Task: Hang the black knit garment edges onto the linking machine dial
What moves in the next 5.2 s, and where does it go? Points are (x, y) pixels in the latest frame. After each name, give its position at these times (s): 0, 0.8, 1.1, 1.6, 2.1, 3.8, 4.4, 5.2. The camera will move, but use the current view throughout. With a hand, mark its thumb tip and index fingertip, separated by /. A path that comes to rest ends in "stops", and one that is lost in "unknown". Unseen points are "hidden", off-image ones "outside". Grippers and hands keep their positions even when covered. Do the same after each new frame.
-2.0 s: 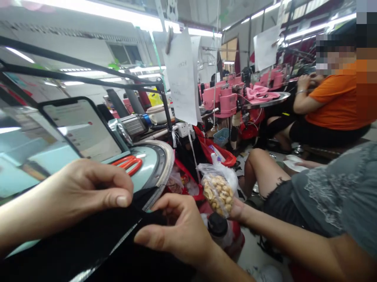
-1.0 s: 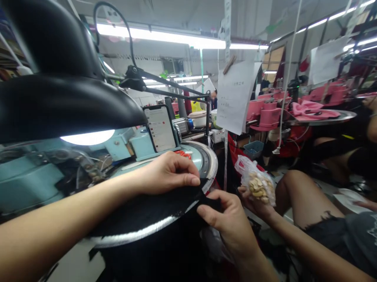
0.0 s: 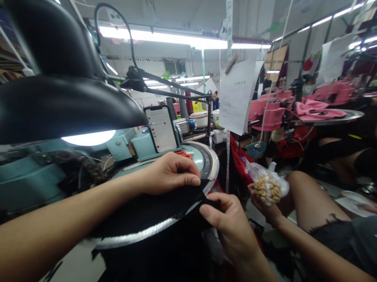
black knit garment: (156, 231) (159, 221) (162, 222) (159, 225) (137, 262) (113, 253) (126, 257) outside
red-handled scissors: (185, 156) (185, 156) (185, 156) (185, 156) (185, 156) (171, 161) (250, 202) (217, 206)
left hand: (203, 183)/(196, 186) (194, 194)/(196, 195) (199, 184)/(193, 187) (198, 181)/(192, 185) (168, 178)/(167, 177) (159, 193)/(161, 191) (168, 183)/(169, 184) (149, 197)/(156, 189)
right hand: (201, 209)/(199, 205) (198, 204)/(200, 199) (201, 205)/(201, 201) (201, 199)/(210, 199) (174, 239)/(181, 209) (164, 174)/(168, 170) (239, 223)/(247, 192) (206, 231)/(215, 200)

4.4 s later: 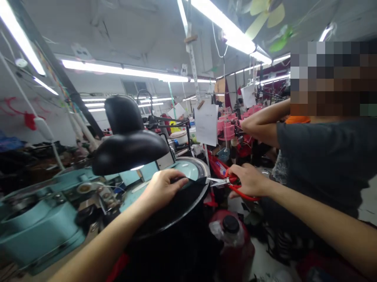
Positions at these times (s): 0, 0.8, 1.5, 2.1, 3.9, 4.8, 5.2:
black knit garment: (177, 231) (181, 236) (152, 275) outside (144, 269) outside outside
red-handled scissors: (231, 184) (215, 191) (202, 204) (192, 217) (168, 187) stops
left hand: (189, 180)/(187, 183) (189, 184)/(188, 182) (171, 185)/(168, 179) (158, 187)/(156, 181) unknown
right hand: (229, 194)/(228, 177) (215, 203)/(214, 186) (200, 217)/(204, 196) (180, 248)/(189, 207) (153, 214)/(150, 208) (147, 243)/(135, 249) (140, 265)/(122, 273)

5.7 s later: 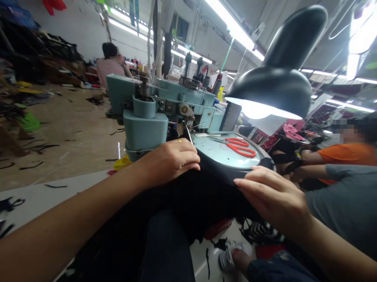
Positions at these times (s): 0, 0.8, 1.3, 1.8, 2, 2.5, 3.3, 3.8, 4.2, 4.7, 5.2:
black knit garment: (212, 192) (223, 193) (225, 193) (229, 191) (228, 190) (233, 193) (235, 190) (237, 189) (241, 193) (242, 191) (244, 191)
left hand: (200, 165)/(200, 166) (207, 170)/(209, 167) (209, 167)/(211, 163) (209, 171)/(212, 170) (211, 171)/(213, 170) (216, 174)/(219, 173) (221, 176)/(227, 173) (226, 177)/(233, 175) (234, 182)/(239, 177) (234, 179)/(241, 177) (239, 181)/(244, 178)
right hand: (244, 188)/(236, 186) (261, 188)/(253, 186) (266, 177)/(258, 172) (274, 192)/(267, 188) (271, 193)/(264, 189) (273, 181)/(267, 179) (274, 188)/(268, 186) (273, 185)/(269, 180) (274, 185)/(270, 181) (277, 185)/(275, 181) (276, 183)/(275, 180)

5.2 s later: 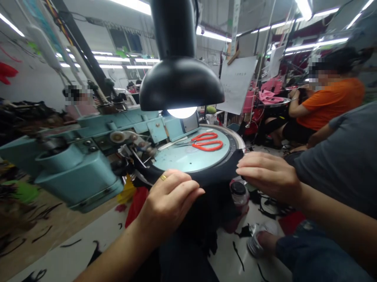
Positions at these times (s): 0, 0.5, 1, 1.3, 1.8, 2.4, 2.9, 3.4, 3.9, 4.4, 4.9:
black knit garment: (206, 200) (205, 203) (211, 201) (212, 199) (212, 199) (209, 210) (210, 210) (202, 208) (216, 203) (198, 204) (182, 209)
left hand: (198, 192)/(198, 189) (204, 188)/(207, 185) (207, 185)/(211, 183) (210, 185)/(213, 183) (210, 182)/(212, 182) (205, 187)/(210, 184) (207, 186)/(208, 186) (202, 156)/(182, 170) (220, 166)/(214, 168) (159, 213)/(159, 208) (120, 192)/(137, 187)
right hand: (242, 174)/(238, 173) (242, 169)/(237, 168) (241, 171)/(237, 172) (240, 174)/(236, 174) (238, 175)/(233, 174) (234, 181)/(228, 183) (234, 184)/(225, 183) (258, 205)/(252, 201) (260, 186)/(254, 180) (218, 189)/(213, 186) (215, 188)/(210, 184)

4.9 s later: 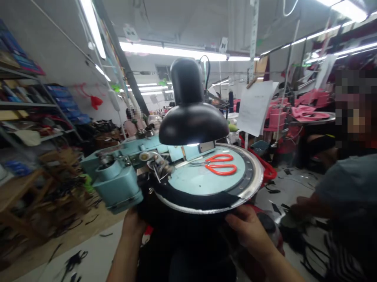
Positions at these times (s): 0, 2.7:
black knit garment: (188, 231) (185, 211)
left hand: (141, 201)/(155, 198) (187, 213)/(188, 205)

